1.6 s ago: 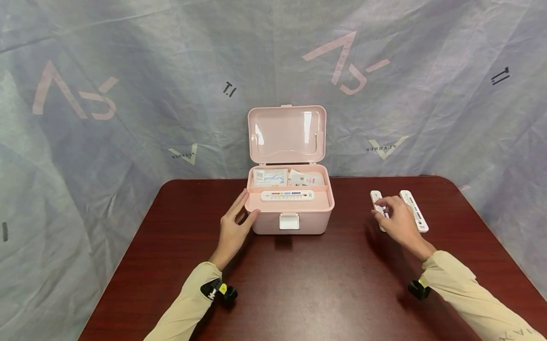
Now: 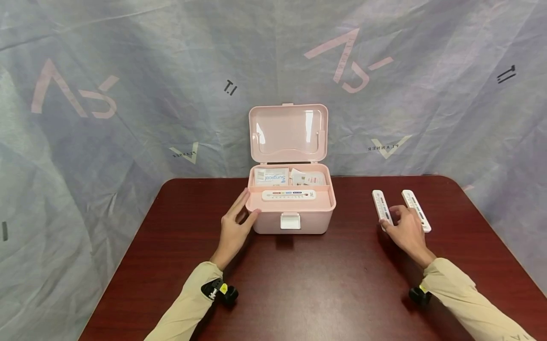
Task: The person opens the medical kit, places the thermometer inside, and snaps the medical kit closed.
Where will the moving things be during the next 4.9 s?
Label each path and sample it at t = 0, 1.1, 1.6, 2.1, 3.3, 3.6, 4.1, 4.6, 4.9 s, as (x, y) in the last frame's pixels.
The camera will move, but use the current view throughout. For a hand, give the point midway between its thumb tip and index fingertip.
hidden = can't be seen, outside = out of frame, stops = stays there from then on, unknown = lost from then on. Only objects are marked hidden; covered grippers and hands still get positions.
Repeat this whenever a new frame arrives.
white cased thermometer: (383, 210) (383, 211) (382, 211) (380, 208) (376, 206) (374, 205) (370, 203) (366, 201) (364, 201)
right hand: (388, 216) (388, 222) (390, 223) (391, 220) (387, 218) (384, 217) (381, 215) (379, 214) (377, 213)

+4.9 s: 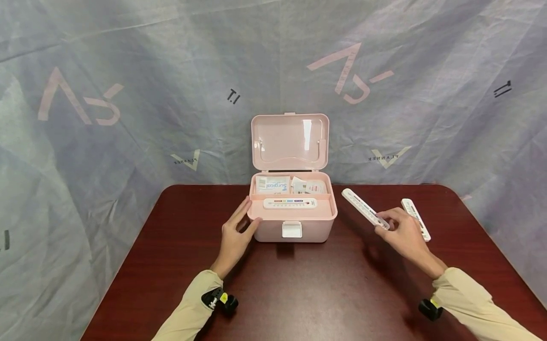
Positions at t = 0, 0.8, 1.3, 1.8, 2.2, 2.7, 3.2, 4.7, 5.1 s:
white cased thermometer: (365, 209) (364, 208) (363, 207) (361, 207) (359, 206) (354, 207) (354, 208) (340, 208) (337, 208)
right hand: (378, 222) (377, 221) (378, 221) (376, 221) (374, 221) (370, 221) (370, 222) (358, 220) (356, 220)

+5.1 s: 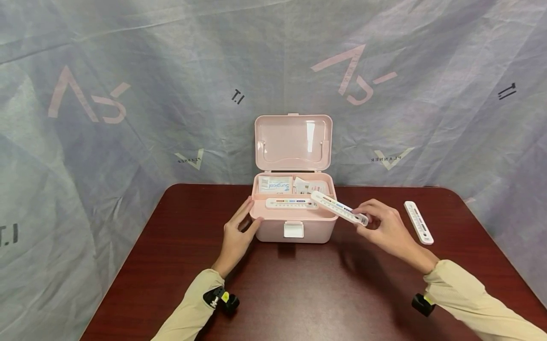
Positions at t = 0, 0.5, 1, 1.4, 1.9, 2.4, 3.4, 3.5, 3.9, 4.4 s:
white cased thermometer: (339, 208) (336, 208) (332, 209) (328, 208) (325, 207) (321, 208) (314, 207) (313, 207) (310, 206) (305, 206)
right hand: (358, 221) (354, 220) (350, 219) (346, 217) (342, 216) (338, 216) (331, 214) (331, 214) (327, 212) (325, 211)

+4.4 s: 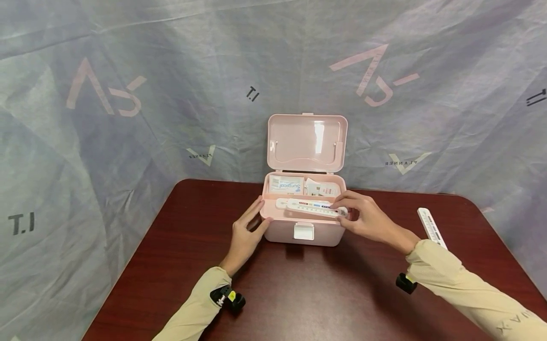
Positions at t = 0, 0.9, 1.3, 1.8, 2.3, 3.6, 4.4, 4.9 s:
white cased thermometer: (317, 208) (309, 209) (307, 210) (306, 211) stops
right hand: (337, 215) (328, 214) (326, 214) (323, 214) (322, 214) (322, 215) (324, 217) (326, 218)

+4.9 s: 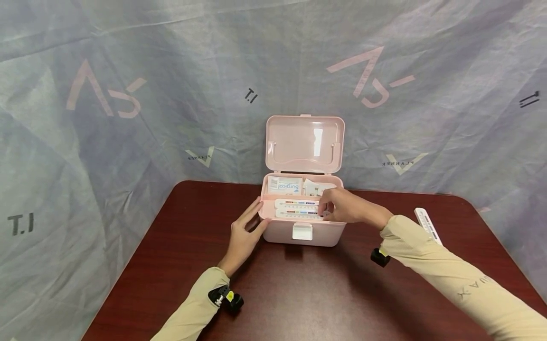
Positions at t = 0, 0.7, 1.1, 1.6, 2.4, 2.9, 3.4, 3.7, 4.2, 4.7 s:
right hand: (324, 218) (323, 213) (327, 210) (338, 207) (345, 209) (350, 210) (354, 211) (356, 212) (360, 213) (364, 214)

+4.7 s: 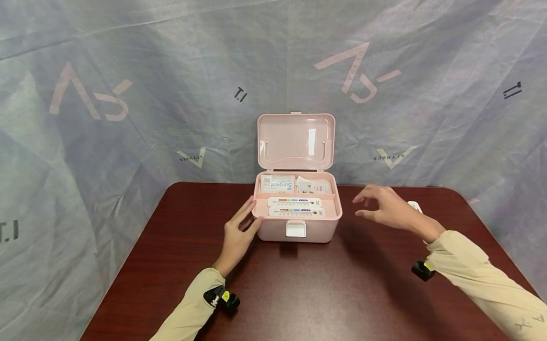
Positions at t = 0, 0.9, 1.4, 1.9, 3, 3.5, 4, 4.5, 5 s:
right hand: (356, 209) (366, 211) (373, 215) (378, 216) (391, 220) (397, 222) (402, 223) (408, 225) (412, 225)

